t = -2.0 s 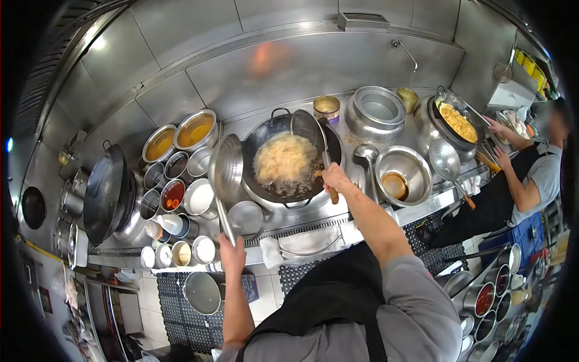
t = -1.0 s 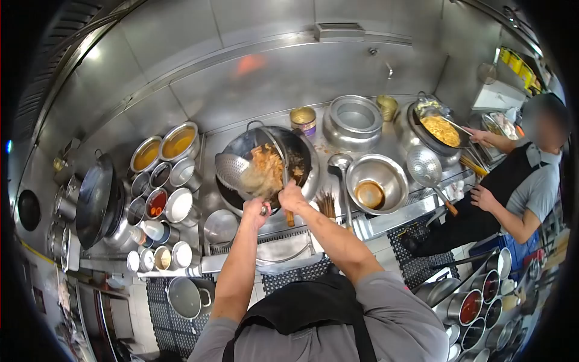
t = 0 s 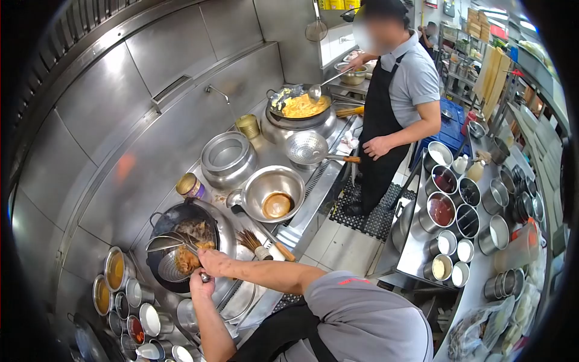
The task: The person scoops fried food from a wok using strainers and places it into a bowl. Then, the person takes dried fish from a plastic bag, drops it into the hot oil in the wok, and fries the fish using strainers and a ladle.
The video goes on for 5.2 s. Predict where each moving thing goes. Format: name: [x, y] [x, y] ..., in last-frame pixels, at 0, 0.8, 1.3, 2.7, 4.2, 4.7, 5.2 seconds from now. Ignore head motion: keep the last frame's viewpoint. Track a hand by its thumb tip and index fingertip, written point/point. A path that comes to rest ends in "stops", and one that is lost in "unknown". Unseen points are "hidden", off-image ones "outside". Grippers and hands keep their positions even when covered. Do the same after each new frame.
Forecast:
perforated steel strainer with metal handle: [177, 264] [168, 272] [167, 268] [166, 251] [127, 237] [124, 244] [122, 245]
wire mesh strainer with wooden handle: [169, 244] [169, 224] [182, 222] [151, 224] [170, 245] [175, 233] [177, 256]
batch of golden fried food chunks: [189, 256] [186, 260] [183, 253] [169, 243] [131, 231] [128, 238] [126, 240]
left hand: [202, 268]/[201, 266] [199, 283]/[200, 286] [204, 280]/[204, 282] [194, 273]/[196, 273] [153, 278]/[159, 272] [152, 283]/[157, 278] [151, 284]/[154, 281]
right hand: [203, 269]/[204, 255] [211, 236]/[213, 227] [213, 242]/[217, 246] [203, 240]/[204, 233] [197, 258]/[201, 260] [205, 251]/[208, 252] [203, 266]/[207, 269]

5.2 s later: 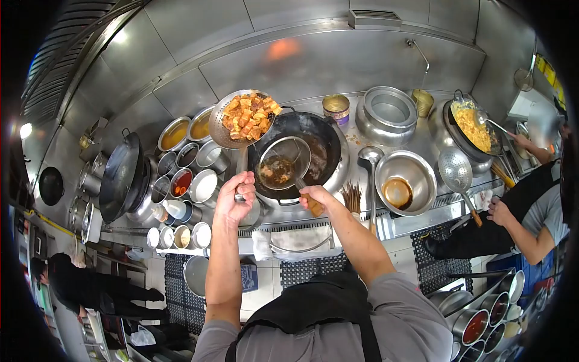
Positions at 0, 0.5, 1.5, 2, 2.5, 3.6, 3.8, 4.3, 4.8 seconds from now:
perforated steel strainer with metal handle: [242, 119] [241, 151] [296, 129] [332, 86] [305, 77] [347, 104] [345, 89] [348, 69] [335, 104]
wire mesh strainer with wooden handle: [285, 163] [323, 133] [351, 96] [343, 111] [306, 124] [311, 127] [339, 106] [349, 114] [411, 154]
batch of golden fried food chunks: [250, 116] [249, 149] [303, 127] [335, 85] [310, 75] [354, 102] [350, 87] [351, 68] [341, 102]
left hand: [243, 175]/[248, 174] [265, 188]/[265, 192] [286, 193]/[291, 193] [270, 186]/[279, 184] [255, 185]/[266, 182] [266, 165]/[279, 166] [267, 168]/[280, 167] [269, 170]/[280, 167] [295, 176]/[305, 176]
right hand: [301, 190]/[302, 196] [334, 178]/[336, 181] [372, 139]/[376, 139] [372, 150]/[376, 144] [341, 150]/[345, 151] [329, 157]/[328, 164] [352, 143]/[353, 143] [376, 154]/[379, 147] [408, 208]/[406, 211]

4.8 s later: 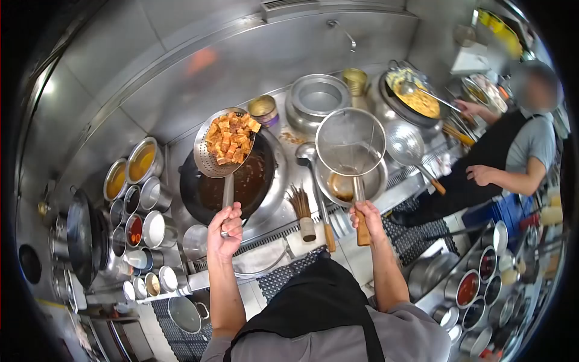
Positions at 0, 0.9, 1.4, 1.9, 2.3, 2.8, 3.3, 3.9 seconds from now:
perforated steel strainer with metal handle: [224, 143] [175, 244] [194, 246] [196, 237] stops
wire mesh strainer with wooden handle: [350, 142] [351, 169] stops
batch of golden fried food chunks: [232, 138] [179, 240] [198, 242] [199, 234] stops
left hand: [226, 209]/[237, 205] [196, 299]/[201, 298] [201, 288]/[204, 291] unknown
right hand: [359, 203]/[357, 206] [384, 227]/[373, 234] [377, 275]/[375, 276] unknown

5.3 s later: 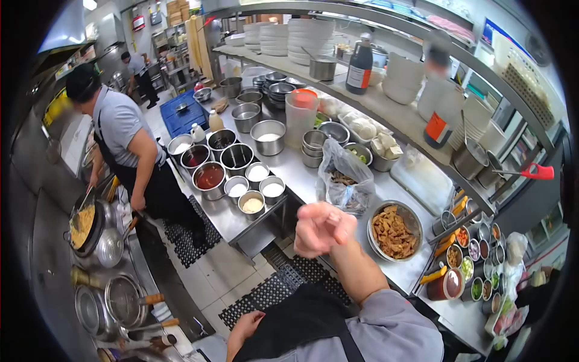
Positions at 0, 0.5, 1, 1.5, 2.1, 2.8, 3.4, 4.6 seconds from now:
perforated steel strainer with metal handle: outside outside outside outside outside outside [123, 297] [124, 298]
batch of golden fried food chunks: outside outside outside outside outside outside [122, 292] [124, 295]
left hand: [265, 318]/[265, 315] [281, 276]/[279, 275] [243, 288]/[243, 290] outside outside outside [143, 312]/[145, 313] [156, 291]/[165, 295]
right hand: [351, 242]/[301, 226] [318, 215]/[304, 218] [225, 236]/[230, 236] [215, 323]/[218, 326] outside [145, 312]/[140, 302] [150, 300]/[152, 303] [227, 292]/[231, 296]

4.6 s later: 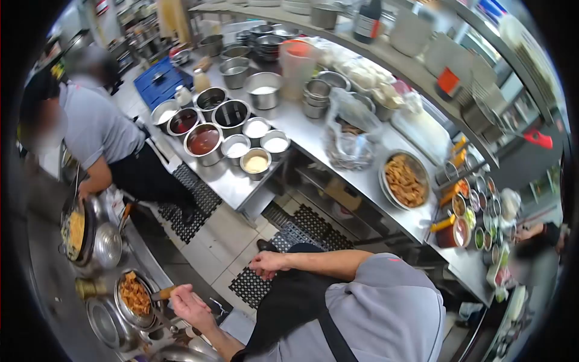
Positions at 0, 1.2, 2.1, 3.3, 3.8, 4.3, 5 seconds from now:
left hand: [178, 289]/[188, 290] [308, 160]/[330, 133] [222, 285]/[201, 277] [212, 312]/[220, 315] [239, 331]/[247, 334] [197, 328]/[180, 332] [186, 320]/[175, 320]
right hand: [248, 265]/[251, 269] [359, 171]/[339, 177] [165, 244]/[170, 259] [192, 227]/[199, 233] [202, 249]/[203, 242] [205, 327]/[209, 328] [157, 306]/[167, 330]

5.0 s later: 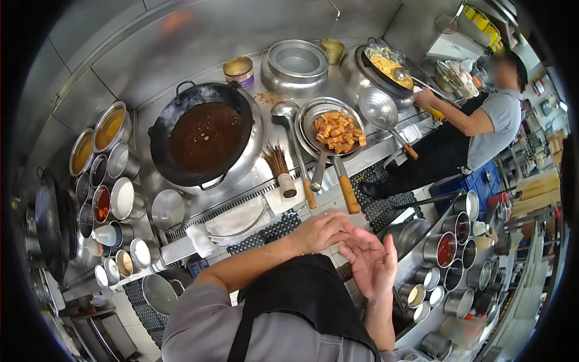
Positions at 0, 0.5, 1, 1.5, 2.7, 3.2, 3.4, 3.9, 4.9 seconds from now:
perforated steel strainer with metal handle: [332, 130] [332, 130] [332, 130] [332, 130] [332, 130] [332, 130] [333, 130] [333, 130] [346, 130]
batch of golden fried food chunks: [338, 131] [338, 131] [338, 131] [338, 131] [338, 131] [338, 131] [339, 131] [338, 131] [356, 130]
left hand: [345, 235]/[348, 220] [303, 229]/[298, 231] [369, 242]/[361, 239] [378, 262]/[377, 257] [281, 241]/[276, 238] [304, 186]/[311, 196] [318, 168]/[326, 179] [333, 169]/[331, 177] [339, 188]/[335, 192]
right hand: [392, 236]/[359, 229] [405, 255]/[404, 248] [401, 304]/[401, 304] [419, 288]/[411, 292] [385, 222]/[381, 228] [379, 229]/[376, 225] [377, 220]/[371, 216] [376, 244]/[373, 240] [339, 171]/[321, 182]

